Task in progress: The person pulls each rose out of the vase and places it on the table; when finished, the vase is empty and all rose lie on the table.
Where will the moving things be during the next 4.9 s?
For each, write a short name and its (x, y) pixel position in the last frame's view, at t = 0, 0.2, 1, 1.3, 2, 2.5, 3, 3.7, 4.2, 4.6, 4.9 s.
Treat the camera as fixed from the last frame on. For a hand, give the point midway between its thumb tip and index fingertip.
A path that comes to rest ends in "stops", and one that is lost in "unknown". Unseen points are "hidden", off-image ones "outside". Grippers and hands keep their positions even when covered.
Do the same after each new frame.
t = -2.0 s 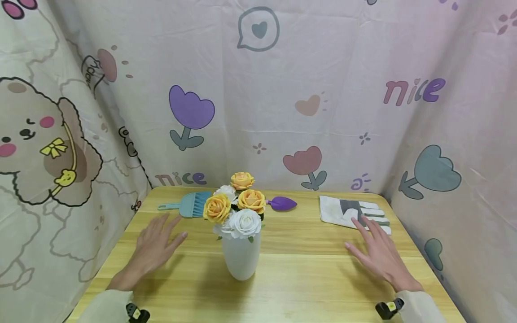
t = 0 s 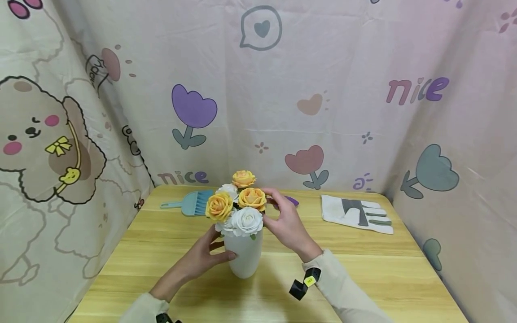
yellow rose: (252, 198) (253, 197) (282, 151) (285, 153) (282, 149) (299, 136) (378, 90) (394, 189) (383, 236) (377, 240) (377, 239)
right hand: (251, 203) (251, 200) (277, 157) (276, 163) (266, 177) (282, 165) (354, 120) (392, 215) (384, 256) (378, 259) (388, 250)

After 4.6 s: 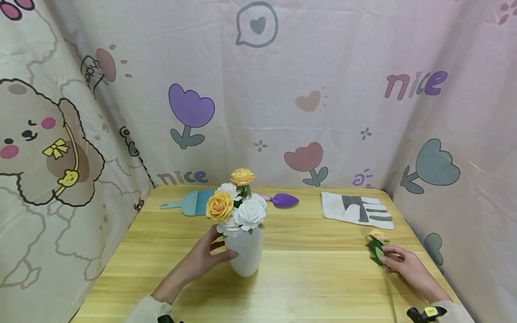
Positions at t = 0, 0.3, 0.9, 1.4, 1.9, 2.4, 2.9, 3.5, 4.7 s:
yellow rose: (242, 178) (242, 178) (242, 178) (242, 178) (241, 172) (260, 135) (278, 119) (356, 116) (340, 232)
right hand: (379, 255) (388, 246) (326, 190) (254, 192) (239, 191) (248, 162) (263, 148) (337, 141) (340, 252)

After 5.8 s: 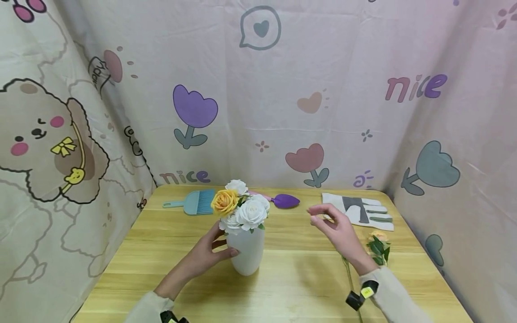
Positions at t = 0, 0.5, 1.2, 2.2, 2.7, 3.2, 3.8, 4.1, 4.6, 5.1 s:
white rose: (259, 200) (259, 200) (253, 180) (258, 173) (257, 169) (258, 161) (259, 159) (261, 154) (263, 148) (269, 141)
yellow rose: (225, 202) (225, 202) (231, 185) (239, 181) (236, 176) (233, 171) (246, 173) (243, 172) (250, 158) (246, 151)
white rose: (236, 188) (236, 188) (227, 171) (229, 170) (228, 168) hidden hidden hidden (235, 180) (235, 180)
right hand: (306, 216) (255, 219) (252, 202) (250, 196) (250, 189) (249, 182) (253, 181) (251, 177) (251, 172) (251, 170)

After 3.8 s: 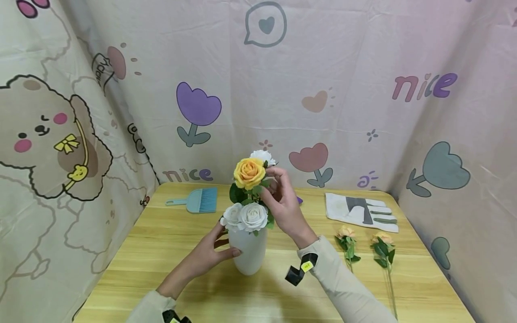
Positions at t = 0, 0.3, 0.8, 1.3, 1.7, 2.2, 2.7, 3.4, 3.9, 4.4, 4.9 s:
white rose: (263, 159) (265, 154) (267, 147) (273, 141) (268, 151) (268, 150) (268, 152) (273, 149) (279, 136) (334, 104) (340, 141)
yellow rose: (249, 173) (246, 172) (253, 157) (250, 150) (255, 159) (250, 158) (247, 161) (225, 185) stops
right hand: (256, 181) (254, 177) (254, 172) (254, 169) (248, 181) (247, 180) (244, 185) (252, 173) (267, 158) (317, 129) (330, 164)

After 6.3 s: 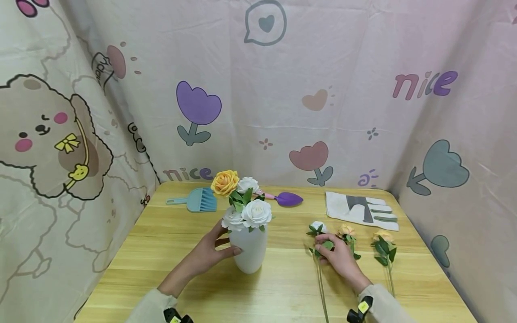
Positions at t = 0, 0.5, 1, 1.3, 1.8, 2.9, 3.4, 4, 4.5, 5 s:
yellow rose: (225, 183) (225, 183) (225, 183) (225, 183) (225, 183) (221, 183) (237, 148) (327, 88) (362, 107) (311, 165)
right hand: (312, 245) (309, 243) (311, 235) (311, 223) (285, 195) (226, 203) (235, 170) (304, 112) (341, 128) (304, 183)

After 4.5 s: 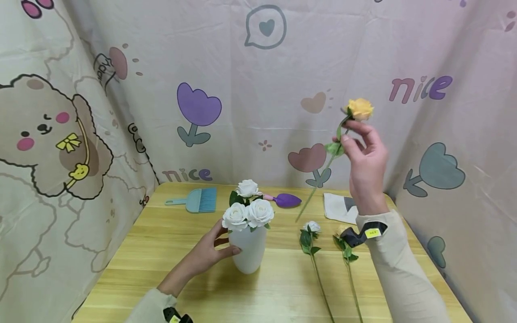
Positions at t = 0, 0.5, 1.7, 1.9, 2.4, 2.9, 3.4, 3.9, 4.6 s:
yellow rose: (359, 109) (310, 166) (275, 223) (275, 225) stops
left hand: (231, 231) (231, 231) (231, 230) (231, 230) (231, 230) (232, 231) (233, 232) (224, 203) (233, 195)
right hand: (339, 129) (303, 184) (267, 240) (268, 241) (271, 235) (265, 219) (251, 230) stops

